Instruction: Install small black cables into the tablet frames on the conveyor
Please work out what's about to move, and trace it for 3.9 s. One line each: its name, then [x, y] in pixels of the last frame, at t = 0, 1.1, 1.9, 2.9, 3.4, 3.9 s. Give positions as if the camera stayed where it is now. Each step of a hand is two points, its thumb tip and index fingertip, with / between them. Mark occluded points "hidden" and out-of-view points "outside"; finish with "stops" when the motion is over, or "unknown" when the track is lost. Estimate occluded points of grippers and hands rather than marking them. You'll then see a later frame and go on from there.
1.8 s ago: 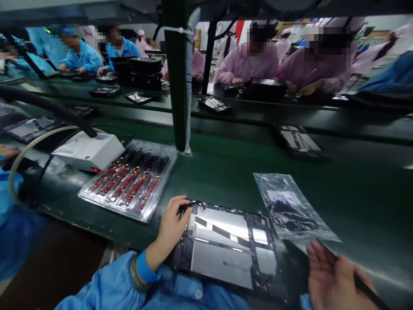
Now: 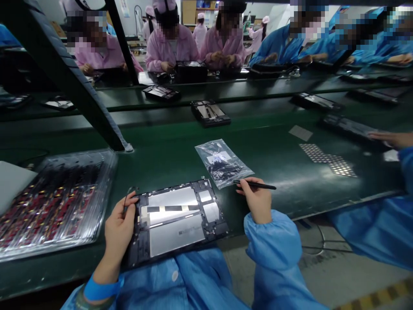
black tablet frame with silver backplate: [176, 222] [176, 222] [168, 218] stops
black tweezers: [258, 185] [258, 184] [188, 189] [188, 179] [196, 174] [156, 222]
small black flex cable: [128, 197] [128, 197] [159, 191] [149, 191] [150, 189] [128, 224]
left hand: [134, 203]/[136, 201] [133, 203]/[136, 199] [165, 201]/[179, 206] [158, 199]/[168, 203] [153, 198]/[167, 208] [143, 210]/[146, 205]
right hand: [241, 178]/[244, 180] [241, 179]/[246, 182] [181, 187]/[186, 193] [175, 177]/[182, 180] [183, 174]/[183, 178] [153, 206]/[148, 207]

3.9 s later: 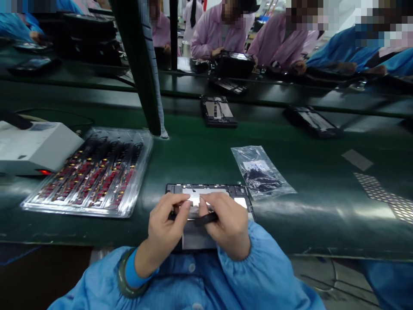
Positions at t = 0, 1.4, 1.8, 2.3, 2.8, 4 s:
black tweezers: [205, 220] [269, 191] [215, 201] [211, 205] [221, 197] [222, 197]
left hand: [189, 203]/[190, 198] [137, 164]/[140, 157] [201, 197]/[199, 195] [201, 198]/[204, 198] [198, 197]/[211, 191] [198, 197]/[211, 191]
right hand: [202, 202]/[196, 202] [252, 187]/[249, 182] [226, 193]/[213, 186] [221, 195]/[213, 189] [232, 201]/[222, 195] [229, 199]/[222, 194]

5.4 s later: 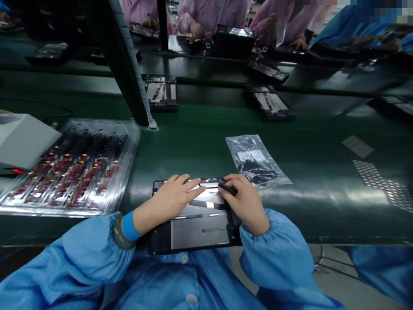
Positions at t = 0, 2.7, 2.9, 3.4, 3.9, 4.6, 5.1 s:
black tablet frame with silver backplate: [196, 215] [121, 170] [194, 218] hidden hidden [143, 89] [143, 89]
black tweezers: [226, 187] [260, 216] hidden hidden hidden [190, 171] [187, 176]
left hand: [188, 194]/[204, 188] [173, 181]/[176, 197] [172, 172]/[176, 174] [116, 175]/[113, 167] [105, 169]/[95, 161] [97, 162]/[97, 160] [88, 157]/[89, 156]
right hand: [223, 188]/[225, 192] [245, 209]/[233, 200] [255, 201]/[240, 197] unknown

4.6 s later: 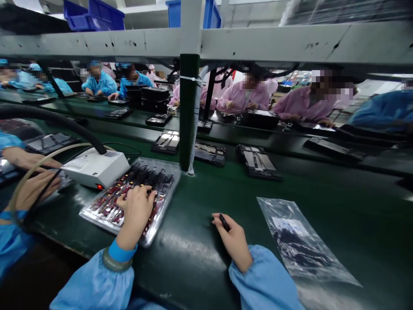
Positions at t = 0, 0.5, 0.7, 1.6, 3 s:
black tweezers: [223, 222] [220, 227] [219, 227] [218, 227] [210, 238]
left hand: [152, 191]/[150, 190] [151, 186]/[149, 186] [155, 189]/[150, 187] [139, 186]/[138, 186] [170, 200]/[167, 204]
right hand: [215, 219]/[212, 217] [214, 224]/[209, 220] [214, 225]/[209, 220] [214, 226]/[208, 221] [204, 228]/[199, 221]

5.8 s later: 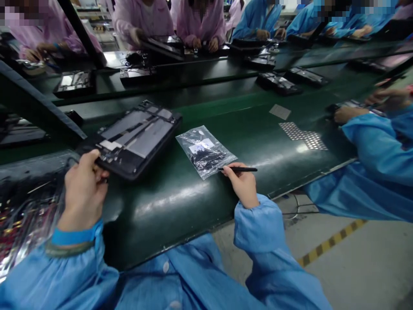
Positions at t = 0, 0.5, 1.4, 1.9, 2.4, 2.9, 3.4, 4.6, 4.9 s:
black tablet frame with silver backplate: [132, 138] [151, 230] [151, 230] [151, 230] [144, 225] [138, 222] [143, 239] [116, 244] [116, 244]
black tweezers: [240, 170] [219, 179] [136, 202] [132, 214] outside hidden outside [115, 223] [109, 224]
small black flex cable: hidden hidden [101, 227] [89, 231] [88, 230] [88, 229] hidden [64, 283] [52, 267]
tiny black plastic strip: hidden hidden [126, 225] [116, 231] hidden hidden hidden [102, 230] [103, 228]
right hand: [225, 167]/[228, 167] [211, 177]/[213, 179] [126, 197]/[137, 202] [122, 213]/[133, 215] outside unknown

